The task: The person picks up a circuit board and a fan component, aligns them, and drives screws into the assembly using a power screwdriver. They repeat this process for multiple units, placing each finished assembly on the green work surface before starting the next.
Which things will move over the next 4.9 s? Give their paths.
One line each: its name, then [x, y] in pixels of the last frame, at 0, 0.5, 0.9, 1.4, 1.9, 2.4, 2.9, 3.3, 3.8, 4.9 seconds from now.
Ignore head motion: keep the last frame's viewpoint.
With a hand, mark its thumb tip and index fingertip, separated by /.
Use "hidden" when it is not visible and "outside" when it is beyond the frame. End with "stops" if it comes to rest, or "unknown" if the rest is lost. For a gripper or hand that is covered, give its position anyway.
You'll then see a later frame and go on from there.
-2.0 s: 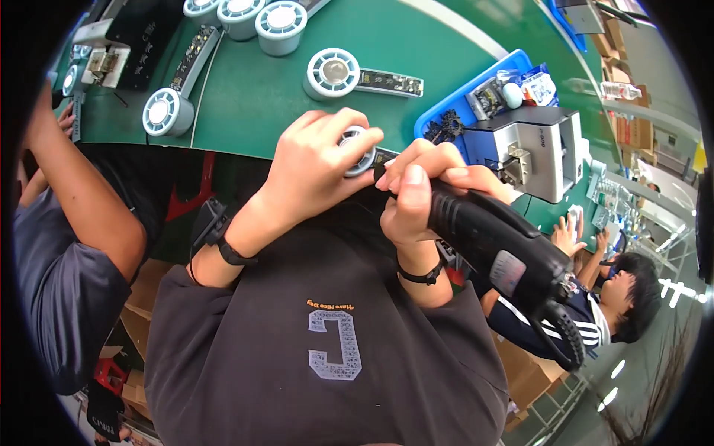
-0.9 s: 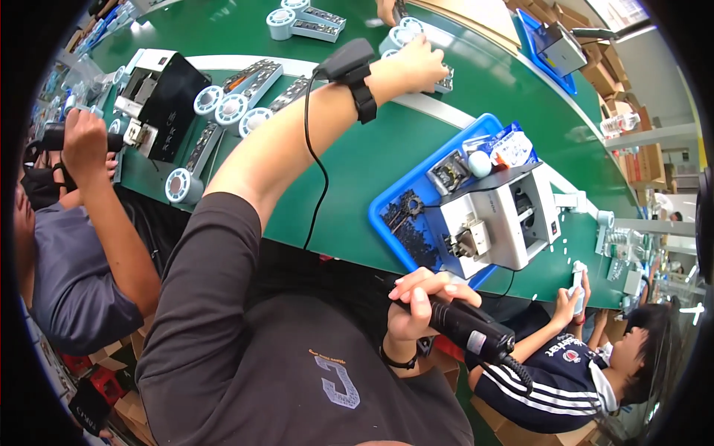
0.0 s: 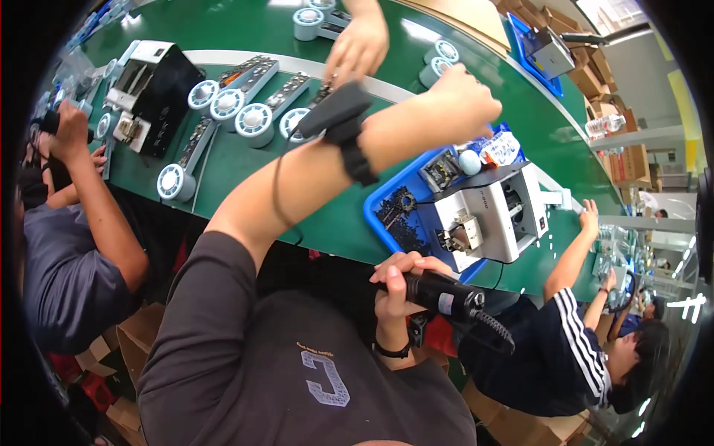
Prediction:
black power screwdriver: [437, 294] [449, 302] [518, 354] [533, 291] [512, 274] [435, 260] [420, 250] [423, 275] [385, 299] [415, 257]
light blue handheld fan assembly: [305, 115] [315, 110] [297, 219] [317, 228] [314, 228] [311, 227] [311, 226] [305, 225] [299, 224] [311, 226]
left hand: [477, 138]/[468, 114] [330, 132]/[333, 99] [289, 221]/[304, 207] [315, 235]/[321, 224] [321, 239]/[319, 225] [323, 239]/[314, 227] [324, 238]/[316, 228] [324, 245]/[319, 227] [322, 255]/[322, 243] [328, 240]/[328, 221]
right hand: [391, 268]/[423, 255] [408, 274]/[439, 264] [517, 320]/[553, 313] [518, 246]/[558, 243] [507, 245]/[528, 225] [405, 225]/[458, 206] [393, 221]/[442, 186] [398, 243]/[453, 215] [388, 310]/[423, 270] [402, 236]/[427, 203]

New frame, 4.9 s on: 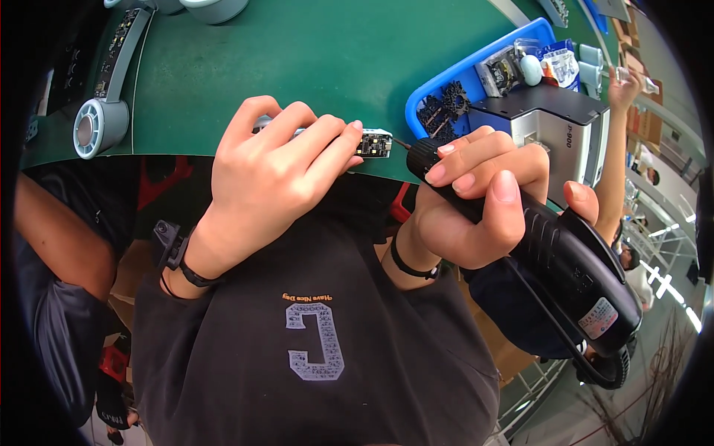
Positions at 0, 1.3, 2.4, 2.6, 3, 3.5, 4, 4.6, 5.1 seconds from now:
black power screwdriver: [541, 245] [542, 226] [539, 226] [549, 296] [610, 261] [615, 237] [549, 287] [525, 273] [512, 270]
left hand: [346, 154]/[349, 128] [351, 151]/[348, 127] [349, 153]/[343, 131] [347, 150]/[348, 127] [338, 155]/[348, 128] [318, 154]/[319, 131] [326, 152]/[327, 136] stops
right hand: [518, 199]/[569, 163] [514, 173]/[589, 142] [508, 172]/[555, 158] [581, 294]/[563, 277] [636, 277]/[638, 230] [619, 207]/[640, 193] [548, 265]/[610, 243] [498, 234]/[478, 203] [486, 217]/[550, 209]

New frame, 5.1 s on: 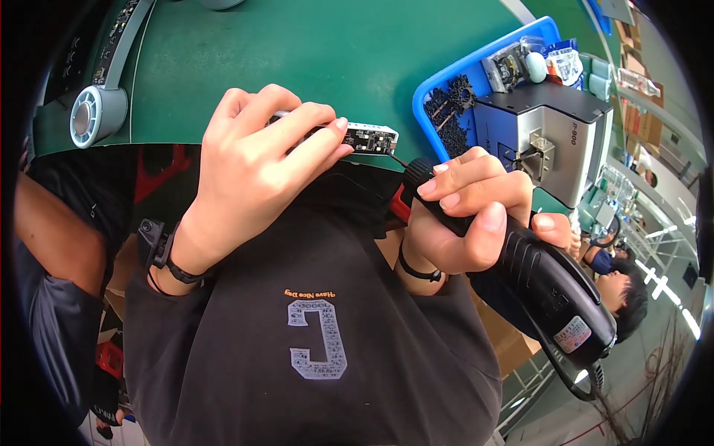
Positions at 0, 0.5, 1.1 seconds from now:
black power screwdriver: [522, 262] [521, 277] [588, 236]
left hand: [335, 145]/[332, 127] [308, 149]/[330, 124] [341, 148]/[342, 101]
right hand: [496, 209]/[560, 203] [486, 233]/[556, 246] [597, 205]/[620, 193]

